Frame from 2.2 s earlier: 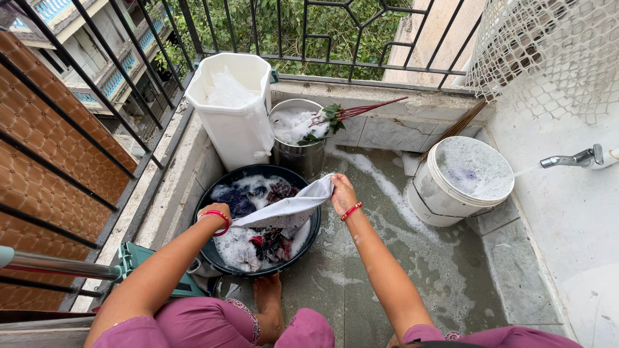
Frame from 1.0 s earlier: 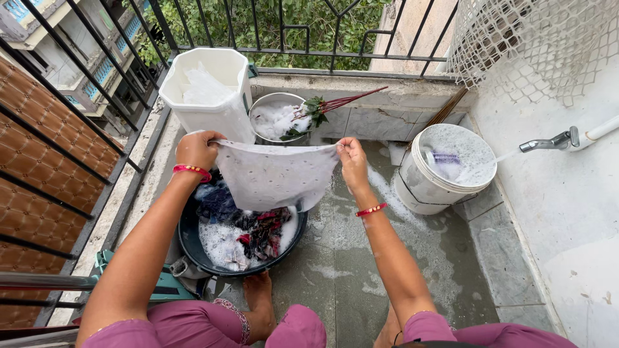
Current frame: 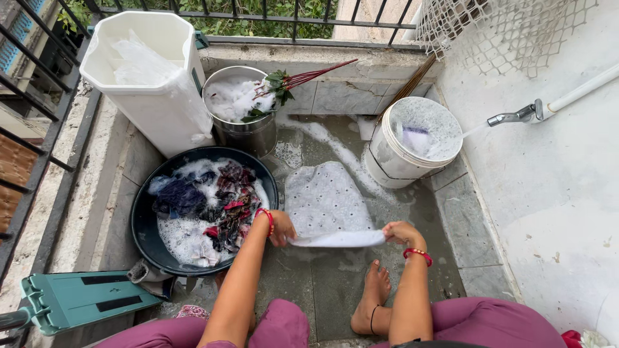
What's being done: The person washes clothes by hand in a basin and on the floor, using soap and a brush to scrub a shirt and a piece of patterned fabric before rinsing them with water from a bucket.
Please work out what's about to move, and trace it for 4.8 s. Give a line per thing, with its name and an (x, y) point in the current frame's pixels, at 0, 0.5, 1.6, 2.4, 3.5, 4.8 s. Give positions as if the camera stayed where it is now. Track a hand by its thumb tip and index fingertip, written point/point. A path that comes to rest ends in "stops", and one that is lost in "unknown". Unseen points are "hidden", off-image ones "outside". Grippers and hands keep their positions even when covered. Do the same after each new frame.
round white bucket: (413, 142) (413, 142) (413, 142) (409, 133) (416, 164) (416, 164)
small white tub with purple label: (413, 135) (413, 135) (413, 135) (413, 135) hidden (426, 145)
left hand: (292, 237)/(294, 234) (350, 186)/(350, 180) (327, 198)/(333, 198) (325, 251)/(315, 226) stops
right hand: (384, 224)/(382, 225) (412, 153)/(408, 159) (346, 189)/(346, 188) (422, 162)/(421, 158) (410, 154)/(409, 147) (448, 124)/(438, 129)

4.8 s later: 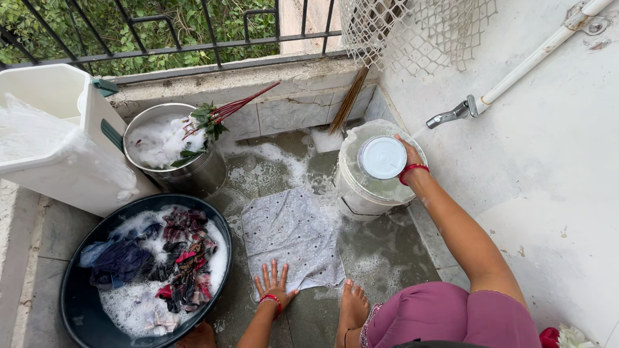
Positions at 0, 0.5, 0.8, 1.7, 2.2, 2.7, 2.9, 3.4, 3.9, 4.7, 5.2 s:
small white tub with purple label: (383, 158) (396, 258) (414, 262) stops
blue soap bar: hidden hidden hidden hidden outside outside outside (226, 266) (275, 254) (280, 246) (274, 247)
scrub brush with pink bristles: hidden hidden hidden hidden hidden hidden outside (251, 244) (293, 237) (299, 243) (313, 267)
left hand: (298, 292)/(285, 264) (299, 292)/(286, 262) (293, 301)/(283, 266) (243, 323)/(239, 311) (129, 318)/(123, 307) outside outside (247, 233)/(224, 206) (284, 229)/(270, 209) (284, 230)/(285, 230) (268, 227)/(282, 232)
right hand: (398, 136)/(390, 141) (385, 244)/(390, 237) (387, 263)/(388, 264) (229, 285)/(235, 282) (232, 264)/(238, 260) (261, 247)/(264, 244) (261, 239)/(263, 237) (231, 265)/(237, 224) (288, 244)/(284, 231) (287, 252)/(298, 231) (314, 261)/(303, 254)

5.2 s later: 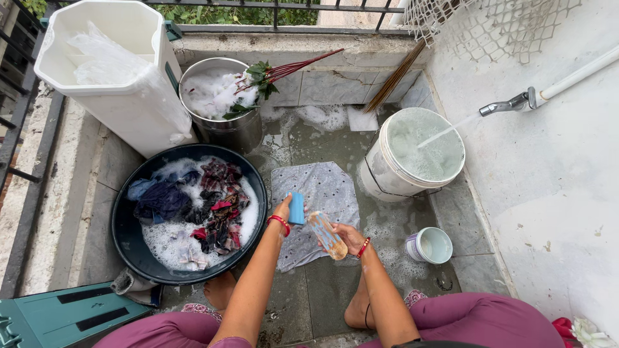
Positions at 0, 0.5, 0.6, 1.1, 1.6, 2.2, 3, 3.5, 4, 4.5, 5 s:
blue soap bar: (297, 208) (303, 212) (305, 213) (307, 212) (286, 208) (316, 160) (310, 203) (223, 229) stops
scrub brush with pink bristles: (327, 235) (323, 299) (323, 299) (323, 299) (323, 299) (323, 299) (323, 299) (323, 299) (315, 264) (315, 236) (300, 229)
left hand: (291, 190)/(303, 197) (310, 202)/(307, 198) (317, 207)/(308, 194) (304, 240)/(293, 220) (300, 252)/(296, 232) (297, 272)/(299, 252) (297, 271)/(303, 254) (298, 269)/(303, 253) (293, 263)/(296, 257) (295, 276)/(297, 255) (292, 254)/(294, 235)
right hand: (334, 226)/(323, 219) (415, 158)/(413, 160) (420, 152)/(418, 155) (305, 222)/(300, 208) (285, 216)/(278, 202) (306, 178)/(305, 166) (312, 190)/(305, 196) (279, 207)/(275, 209) (313, 274)/(314, 249) (318, 240)/(326, 228) (298, 224)/(299, 210)

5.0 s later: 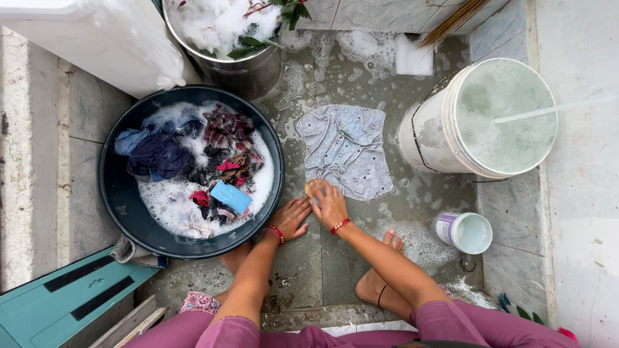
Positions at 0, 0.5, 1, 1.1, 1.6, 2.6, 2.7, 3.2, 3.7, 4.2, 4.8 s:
white patterned cloth: (343, 152) (374, 122) (348, 146) (342, 159) (334, 180) (328, 162) (328, 157) (337, 154) (348, 162) (336, 173) (342, 173)
scrub brush with pink bristles: (317, 192) (359, 124) (371, 147) (363, 164) (363, 164) (372, 98) (311, 160) (338, 92) (345, 188) (351, 195) (354, 196)
left hand: (306, 224)/(310, 202) (317, 199)/(322, 184) (303, 186)/(304, 185) (296, 200)/(296, 198) (311, 174)/(313, 160) (283, 94)/(282, 95) (284, 94)/(282, 93) (300, 106)/(297, 98) (301, 176)/(299, 174) (279, 212)/(276, 209) (317, 192)/(315, 186)
right hand: (317, 193)/(319, 178) (350, 132)/(356, 115) (364, 155)/(374, 138) (359, 170)/(367, 153) (355, 170)/(363, 154) (353, 111)/(357, 97) (321, 150)/(320, 137) (332, 102)/(335, 84) (336, 194)/(347, 177) (340, 203)/(351, 186) (352, 197)/(363, 184)

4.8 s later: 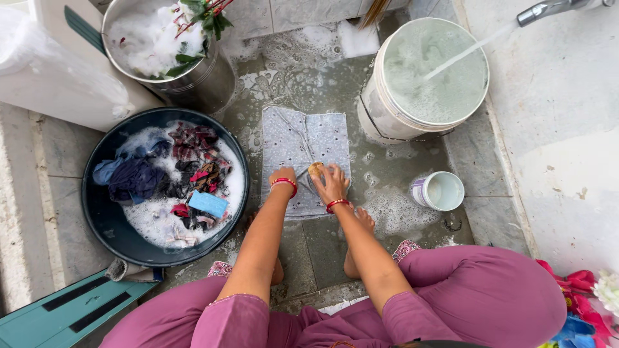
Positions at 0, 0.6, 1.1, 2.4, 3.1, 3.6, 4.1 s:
small white tub with purple label: (438, 191) (487, 158) (432, 73) (348, 237) (401, 187) (422, 187) (422, 187)
scrub brush with pink bristles: (318, 174) (325, 188) (325, 188) (325, 188) (325, 188) (311, 175) (314, 91)
left hand: (289, 180)/(288, 176) (292, 192)/(289, 181) (284, 175)/(277, 170) (246, 171)/(247, 168) (262, 174)/(263, 171) (279, 151)/(279, 147) (265, 105)/(264, 103)
right hand: (319, 176)/(327, 162) (483, 176)/(503, 171) (436, 93)/(434, 66) (319, 249)/(318, 237) (408, 177)/(413, 168) (310, 189)/(317, 163) (309, 106)/(317, 92)

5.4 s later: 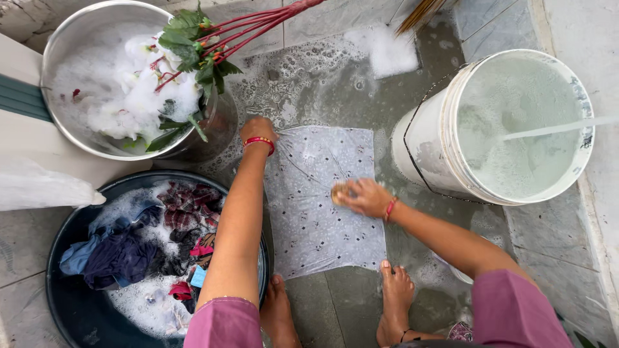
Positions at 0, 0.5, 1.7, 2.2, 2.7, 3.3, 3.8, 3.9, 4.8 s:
white patterned cloth: (323, 200) (323, 212) (335, 206) (332, 207) (327, 212) (323, 195) (335, 240) (325, 242) (324, 219)
scrub brush with pink bristles: (346, 194) (303, 194) (360, 120) (334, 123) (334, 121) (393, 128) (423, 278) (399, 283) (355, 155)
left hand: (275, 137)/(267, 132) (276, 136)/(269, 133) (354, 113)/(348, 113) (288, 146)/(282, 132) (272, 143)/(272, 134) (258, 126)/(254, 121) (271, 287)/(277, 272) (284, 290)/(287, 273) (284, 158)/(281, 156)
right hand: (346, 200)/(339, 193) (307, 202)/(298, 194) (350, 140)/(354, 128) (330, 148)/(326, 133) (326, 143)/(328, 127) (380, 126)/(402, 106) (417, 281)/(398, 256) (400, 288)/(389, 267) (346, 155)/(346, 151)

